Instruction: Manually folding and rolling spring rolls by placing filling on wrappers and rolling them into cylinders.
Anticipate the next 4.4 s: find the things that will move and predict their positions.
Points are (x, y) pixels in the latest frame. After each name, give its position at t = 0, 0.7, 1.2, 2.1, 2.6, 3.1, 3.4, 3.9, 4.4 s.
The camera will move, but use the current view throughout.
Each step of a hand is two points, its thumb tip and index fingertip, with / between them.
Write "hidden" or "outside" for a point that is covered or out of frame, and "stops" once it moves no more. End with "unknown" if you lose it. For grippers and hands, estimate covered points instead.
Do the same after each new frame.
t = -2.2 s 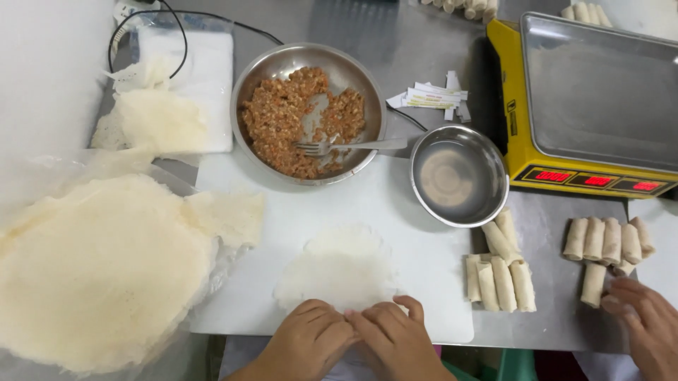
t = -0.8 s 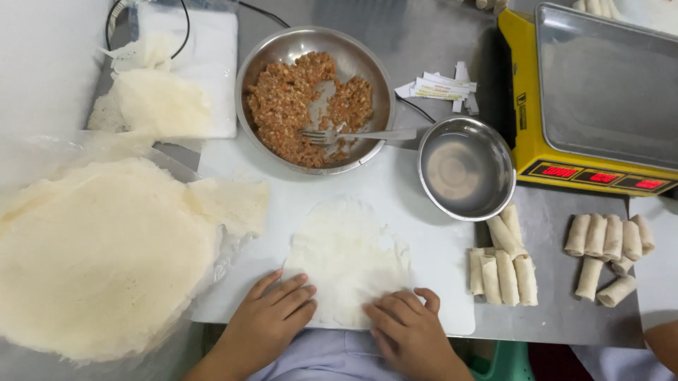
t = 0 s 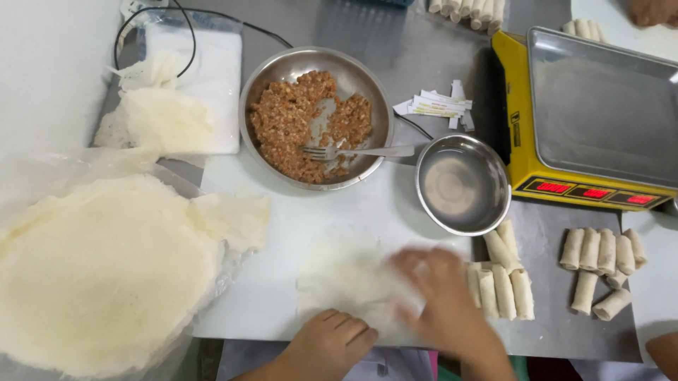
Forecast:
spring roll wrapper: (347, 284) (379, 279) (363, 306) (326, 274) (325, 282) (320, 285) (325, 280) (327, 280) (321, 279)
left hand: (360, 339)/(370, 334) (321, 298)/(312, 293) (340, 298)/(337, 297) (328, 350)/(322, 328) (313, 292)/(298, 250) (313, 286)/(293, 239) stops
right hand: (390, 303)/(391, 263) (427, 303)/(416, 286) (393, 294)/(386, 288) (426, 223)/(428, 197) (341, 273)/(341, 234) (324, 260)/(327, 225) (347, 245)/(347, 211) (349, 247)/(355, 213) (332, 262)/(336, 223)

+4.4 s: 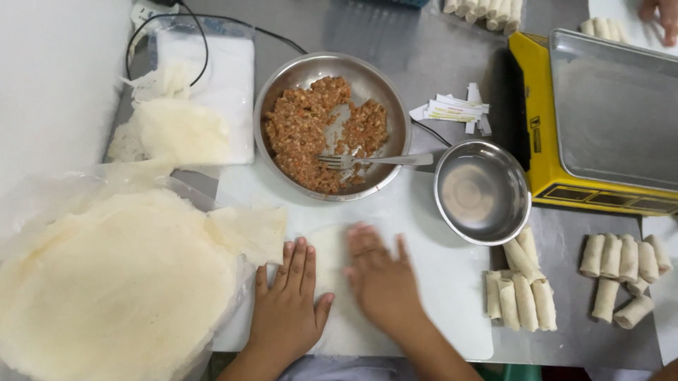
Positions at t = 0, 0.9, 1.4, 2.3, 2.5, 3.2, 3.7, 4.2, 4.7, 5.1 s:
metal fork: (371, 161) (371, 161) (371, 161) (371, 161) (371, 161) (371, 161) (368, 156) (409, 117) (388, 139) (404, 143)
left hand: (331, 295)/(311, 248) (330, 294)/(310, 246) (331, 294)/(311, 246) (335, 292)/(313, 246) (333, 295)/(313, 247) (331, 294)/(311, 246) (353, 375)/(364, 335) (360, 350)/(356, 345) (355, 338)/(355, 338) (353, 337)/(355, 339)
right hand: (350, 270)/(353, 230) (473, 227)/(474, 209) (487, 214)/(481, 199) (328, 284)/(327, 242) (342, 263)/(343, 223) (379, 274)/(370, 241) (379, 162)/(383, 159) (436, 129)/(432, 131) (400, 147)/(407, 146) (412, 135)/(427, 150)

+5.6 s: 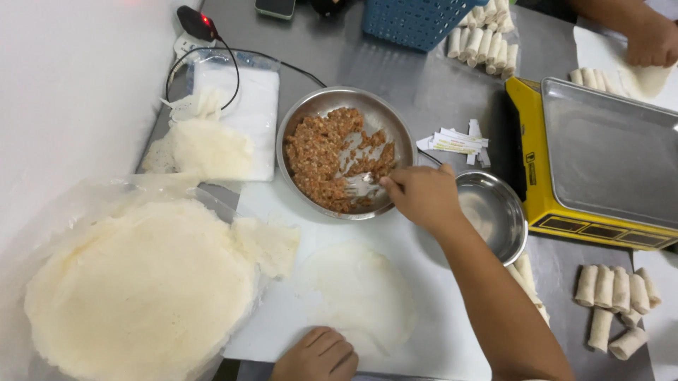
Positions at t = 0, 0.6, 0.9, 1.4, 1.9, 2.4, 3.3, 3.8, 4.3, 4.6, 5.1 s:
metal fork: (381, 185) (397, 338) (398, 336) (411, 330) (389, 193) (384, 195) (412, 273) (383, 202) stops
portion of meat filling: hidden (351, 337) (353, 338) (353, 339) (358, 341) (358, 341) (358, 341) (358, 341) (358, 341) (366, 330) (362, 327)
left hand: (351, 355)/(354, 358) (347, 367)/(345, 373) (347, 363)/(346, 373) (345, 357)/(344, 370) (346, 355)/(348, 362) (348, 352)/(344, 365) (343, 351)/(339, 373) (333, 355)/(337, 357) (331, 357)/(335, 356) (341, 329)/(341, 328) (350, 329)/(349, 302)
right hand: (387, 180)/(399, 198) (402, 334)/(420, 341) (412, 334)/(432, 341) (421, 324)/(441, 332) (393, 191)/(410, 192) (388, 192)/(404, 198) (430, 272)/(445, 279) (441, 274)/(432, 254) unknown

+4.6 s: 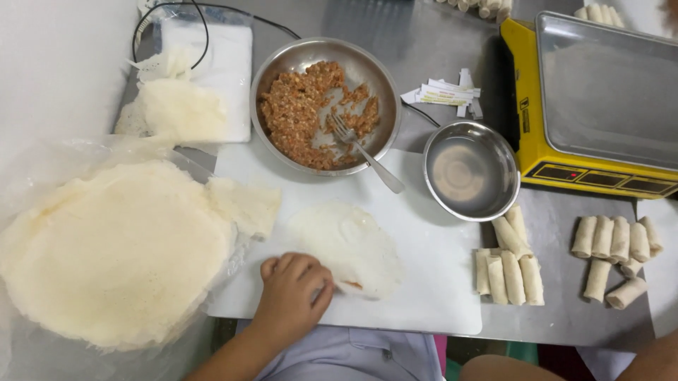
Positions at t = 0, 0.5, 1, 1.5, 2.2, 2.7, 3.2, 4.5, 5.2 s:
spring roll wrapper: (341, 254) (340, 245) (337, 250) (338, 248) (339, 251) (356, 251) (342, 245) stops
portion of meat filling: (351, 285) (347, 282) (343, 279) (339, 276) (341, 277) (354, 278) hidden hidden hidden
left hand: (328, 286)/(328, 285) (336, 285)/(335, 260) (331, 296)/(332, 286) (309, 288)/(315, 276) (289, 288)/(303, 276) (332, 287)/(342, 284) (327, 292)/(336, 283) (326, 286)/(337, 270) (326, 285)/(339, 270)

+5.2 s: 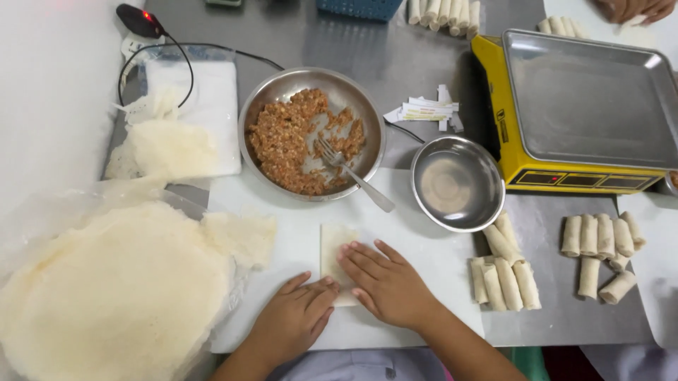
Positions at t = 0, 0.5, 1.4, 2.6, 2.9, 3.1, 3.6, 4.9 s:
spring roll wrapper: (339, 266) (340, 266) (340, 266) (341, 255) (338, 250) (340, 246) (334, 246) (338, 227)
left hand: (328, 305)/(339, 289) (328, 304)/(338, 292) (331, 308)/(334, 291) (338, 288)/(333, 279) (331, 263)/(332, 261) (331, 270)/(333, 260) (328, 252)/(332, 244) (333, 231)/(333, 222)
right hand: (358, 282)/(346, 249) (351, 258)/(336, 229) (343, 254)/(328, 226) (347, 283)/(347, 276) (350, 258)/(347, 261) (351, 261)/(347, 260) (352, 252)/(345, 252) (344, 237)/(342, 225)

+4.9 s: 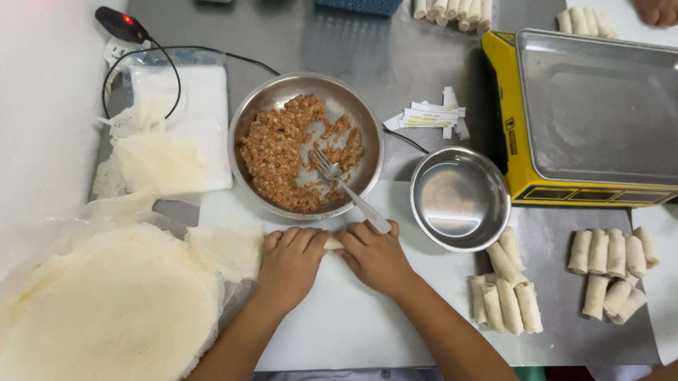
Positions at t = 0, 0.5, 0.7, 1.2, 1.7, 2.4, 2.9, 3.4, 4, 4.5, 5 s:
spring roll wrapper: (333, 242) (345, 359) (387, 327) (493, 269) (485, 270) stops
spring roll wrapper: (106, 311) (106, 311) (106, 311) (95, 333) (93, 338) (344, 354) (329, 317) (326, 311) (327, 307) (328, 308) (330, 312)
left hand: (327, 247)/(327, 237) (342, 369)/(341, 343) (308, 354)/(306, 318) (197, 328)/(196, 315) (143, 348)/(145, 337) (306, 336)/(310, 320) (336, 376)/(337, 371) outside/(339, 368) (322, 315)/(304, 269) stops
right hand: (339, 251)/(337, 238) (349, 364)/(352, 351) (397, 341)/(397, 322) (480, 281)/(497, 265) (489, 288)/(491, 277) (392, 328)/(391, 327) (401, 325)/(386, 317) (443, 228)/(445, 207) (337, 267)/(329, 235) (338, 260)/(332, 228) (354, 264)/(349, 233)

